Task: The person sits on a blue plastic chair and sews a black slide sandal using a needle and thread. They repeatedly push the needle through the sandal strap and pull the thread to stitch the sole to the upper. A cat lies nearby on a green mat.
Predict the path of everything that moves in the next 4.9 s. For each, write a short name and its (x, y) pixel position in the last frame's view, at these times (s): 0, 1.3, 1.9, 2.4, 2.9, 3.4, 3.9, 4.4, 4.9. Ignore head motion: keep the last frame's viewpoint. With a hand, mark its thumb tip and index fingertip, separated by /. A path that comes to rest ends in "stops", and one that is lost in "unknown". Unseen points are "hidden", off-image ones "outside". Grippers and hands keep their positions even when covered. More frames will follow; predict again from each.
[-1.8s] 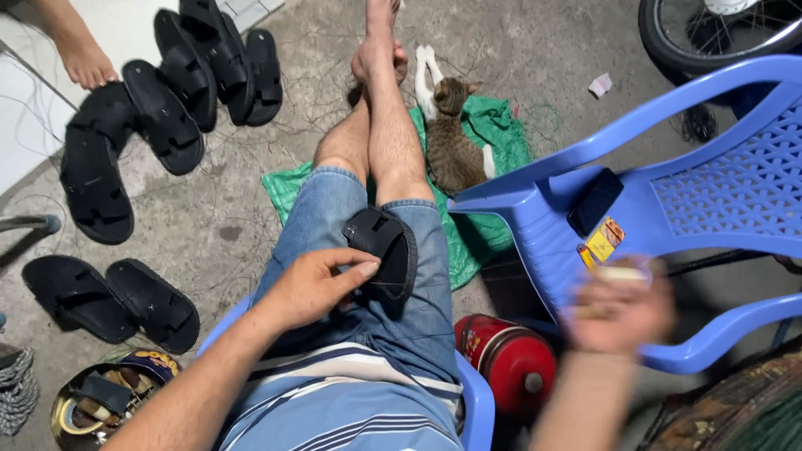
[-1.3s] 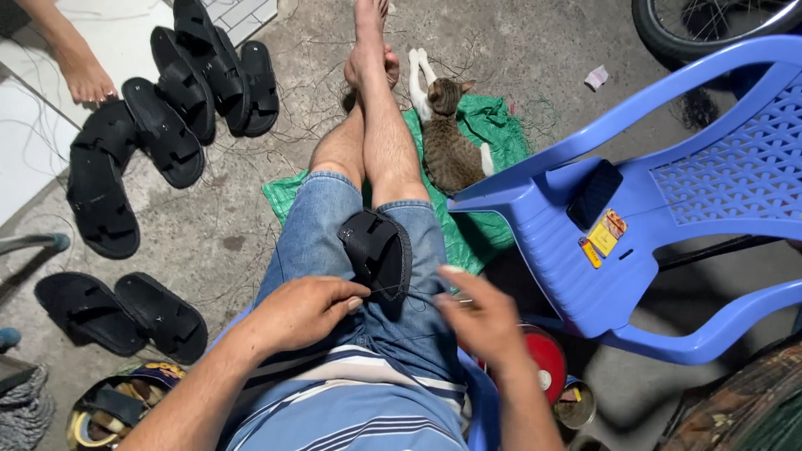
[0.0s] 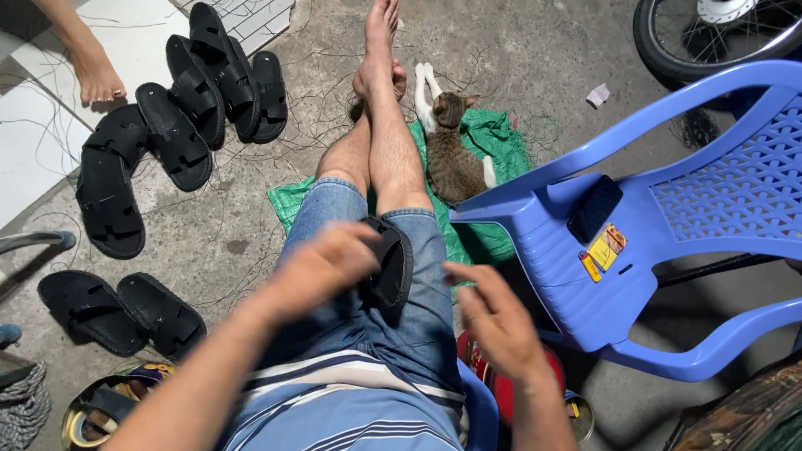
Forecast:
stitching awl needle: (461, 286) (426, 294) (417, 304) (415, 306) (474, 315) (443, 310) (676, 345) (435, 310) (438, 309)
black sewing thread: (414, 272) (415, 294) (403, 306) (401, 300) (431, 295) (403, 300) (416, 302) (395, 305) (407, 299)
left hand: (371, 264)/(377, 250) (415, 301)/(418, 298) (393, 317)/(393, 317) (388, 296)/(391, 282) (406, 298)/(427, 283) (377, 327)/(392, 270) (366, 289)/(375, 281) (369, 316)/(371, 316) (394, 293)/(399, 280)
right hand: (461, 292)/(444, 266) (441, 312)/(421, 294) (420, 326)/(411, 300) (422, 324)/(416, 300) (481, 329)/(456, 300) (438, 306)/(423, 303) (719, 317)/(717, 338) (416, 308)/(413, 304) (416, 305)/(411, 300)

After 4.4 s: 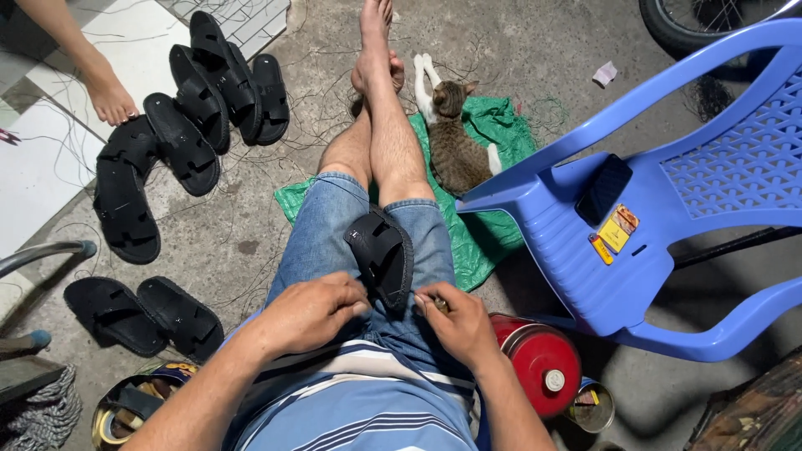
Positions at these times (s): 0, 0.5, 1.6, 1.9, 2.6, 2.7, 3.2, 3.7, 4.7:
black slide sandal: (381, 259) (380, 250) (373, 247) (376, 246) (378, 255) (375, 247) (376, 243) (379, 244) (385, 250)
stitching awl needle: (436, 302) (440, 301) (413, 292) (416, 291) (420, 290) (419, 291) (419, 292) (452, 294) (743, 358)
black sewing thread: (395, 298) (407, 292) (398, 292) (405, 292) (392, 296) (398, 288) (413, 281) (419, 284) (434, 311)
left hand: (367, 310)/(370, 309) (393, 286)/(398, 273) (399, 299)/(394, 288) (405, 299)/(402, 296) (367, 311)/(372, 307) (378, 309)/(384, 310) (397, 294)/(426, 269) (391, 295)/(416, 264) (130, 192)/(129, 180)
right hand: (417, 300)/(414, 296) (417, 297)/(412, 293) (432, 310)/(408, 288) (437, 311)/(414, 288) (428, 308)/(415, 287) (428, 310)/(415, 287) (427, 306)/(415, 284) (432, 291)/(427, 292) (794, 321)/(782, 317)

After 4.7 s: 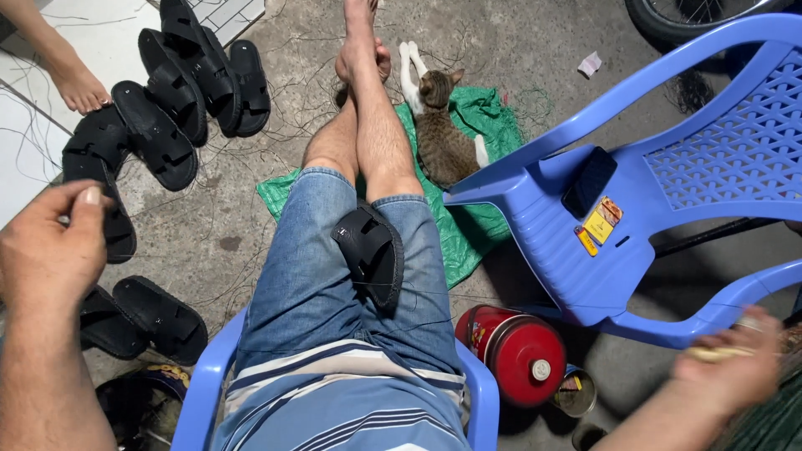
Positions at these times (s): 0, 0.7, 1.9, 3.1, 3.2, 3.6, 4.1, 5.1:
black slide sandal: (371, 256) (371, 256) (371, 256) (361, 246) (363, 239) (366, 249) (362, 242) (360, 245)
stitching awl needle: (714, 353) (433, 289) (407, 287) (400, 299) (400, 299) (401, 289) (400, 291) (399, 307)
black sewing thread: (420, 316) (399, 288) (377, 281) (386, 296) (387, 296) (377, 288) (390, 284) (368, 292)
left hand: (97, 196)/(96, 183) (344, 305)/(358, 317) (324, 277)/(354, 263) (387, 308)/(387, 300) (384, 306)/(385, 299) (351, 311)/(350, 308) (382, 299)/(396, 277) (364, 310)/(368, 266)
right hand: (761, 317)/(751, 313) (410, 285)/(406, 281) (423, 301)/(405, 286) (407, 320)/(396, 293) (406, 321)/(394, 294) (409, 308)/(401, 294) (408, 307)/(397, 293) (386, 311)/(372, 291)

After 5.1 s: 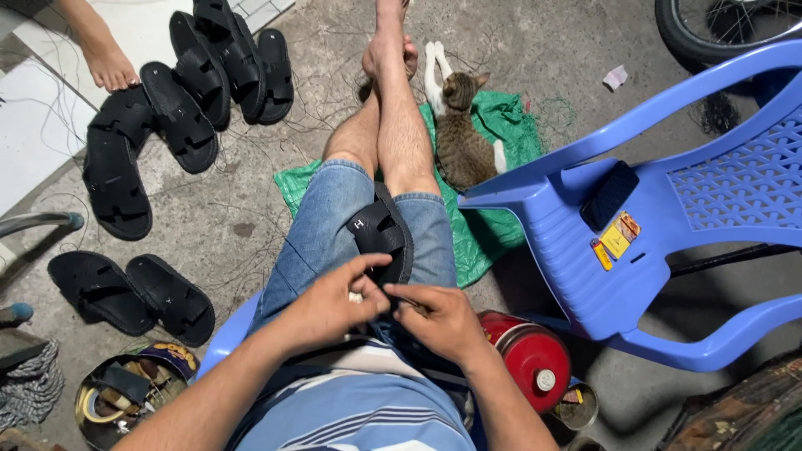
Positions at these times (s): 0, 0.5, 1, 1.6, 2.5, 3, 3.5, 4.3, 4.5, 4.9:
stitching awl needle: (416, 306) (667, 319) (439, 295) (453, 293) (417, 288) (418, 283) (419, 305) (447, 319) (441, 308) (414, 307)
black sewing thread: (386, 288) (423, 295) (404, 291) (420, 283) (405, 289) (409, 284) (411, 303) (419, 302) (405, 303) (391, 304)
left hand: (381, 306)/(387, 262) (368, 294)/(376, 281) (371, 285)/(389, 285) (394, 282)/(397, 272) (402, 297)/(403, 292) (406, 293)/(408, 290) (406, 305)/(414, 304) (394, 295)/(418, 280) (383, 309)/(398, 269) (389, 302)/(396, 276)
right hand: (402, 308)/(390, 288) (688, 291)/(679, 285) (417, 295)/(413, 287) (443, 298)/(434, 288) (433, 304)/(414, 288) (426, 299)/(418, 284) (418, 318)/(411, 296) (423, 320)/(420, 315) (426, 312)/(424, 311) (393, 306)/(391, 299)

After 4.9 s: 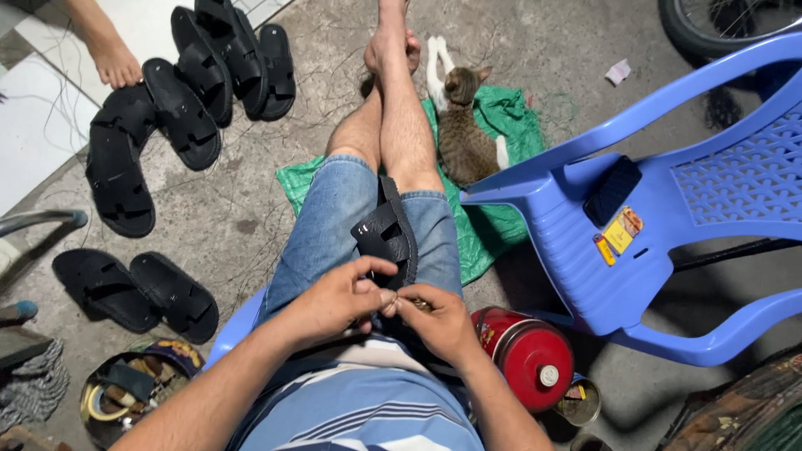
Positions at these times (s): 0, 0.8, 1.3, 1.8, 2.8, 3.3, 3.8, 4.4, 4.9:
stitching awl needle: (416, 303) (436, 293) (441, 295) (463, 297) (425, 291) (421, 298) (424, 296) (458, 317) (428, 307)
black sewing thread: (392, 301) (412, 295) (410, 290) (349, 251) (414, 291) (410, 296) (412, 290) (425, 300) (390, 299)
left hand: (390, 299)/(397, 272) (380, 322)/(396, 337) (392, 289)/(404, 280) (229, 179)/(223, 174) (413, 299)/(411, 298) (407, 309)/(411, 305) (403, 294)/(411, 288) (396, 294)/(424, 281) (377, 325)/(391, 280)
right hand: (394, 302)/(392, 295) (420, 292)/(416, 289) (420, 298)/(420, 299) (461, 310)/(447, 284) (433, 310)/(422, 286) (427, 319)/(421, 296) (424, 316)/(417, 290) (433, 321)/(436, 292) (412, 309)/(402, 302)

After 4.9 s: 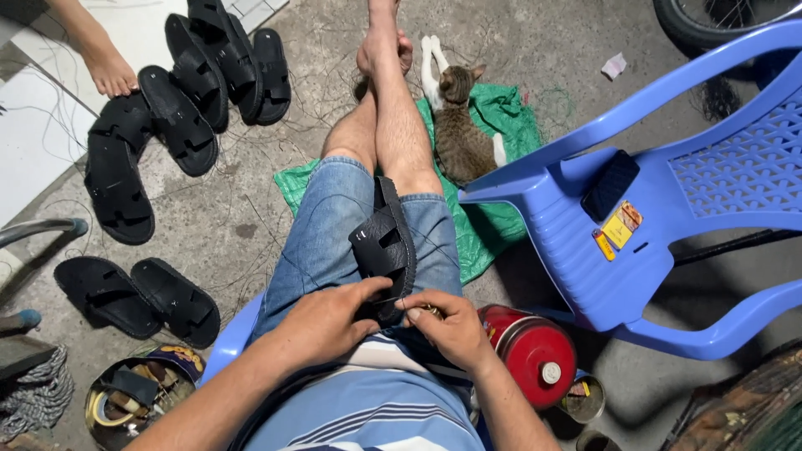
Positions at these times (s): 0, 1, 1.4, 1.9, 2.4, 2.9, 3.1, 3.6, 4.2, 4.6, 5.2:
stitching awl needle: (426, 309) (623, 307) (436, 296) (438, 297) (502, 272) (416, 294) (412, 294) (423, 294) (415, 306) (428, 306) (466, 324)
black sewing thread: (388, 303) (425, 300) (408, 294) (406, 285) (393, 240) (397, 293) (399, 297) (414, 296) (395, 307) (417, 302) (431, 306)
left hand: (376, 330)/(389, 283) (365, 303)/(370, 302) (360, 327)/(376, 342) (396, 279)/(399, 271) (287, 213)/(305, 228) (390, 316)/(392, 291) (395, 307)/(393, 299) (411, 303)/(414, 296) (377, 329)/(374, 327) (407, 307)/(416, 302) (399, 299)/(417, 290)
right hand: (410, 313)/(400, 306) (646, 306)/(642, 277) (414, 296)/(408, 290) (416, 296)/(412, 290) (506, 281)/(491, 257) (435, 314)/(410, 292) (437, 315)/(410, 292) (437, 312)/(421, 292) (427, 331)/(416, 303) (427, 322)/(415, 296) (446, 329)/(446, 293)

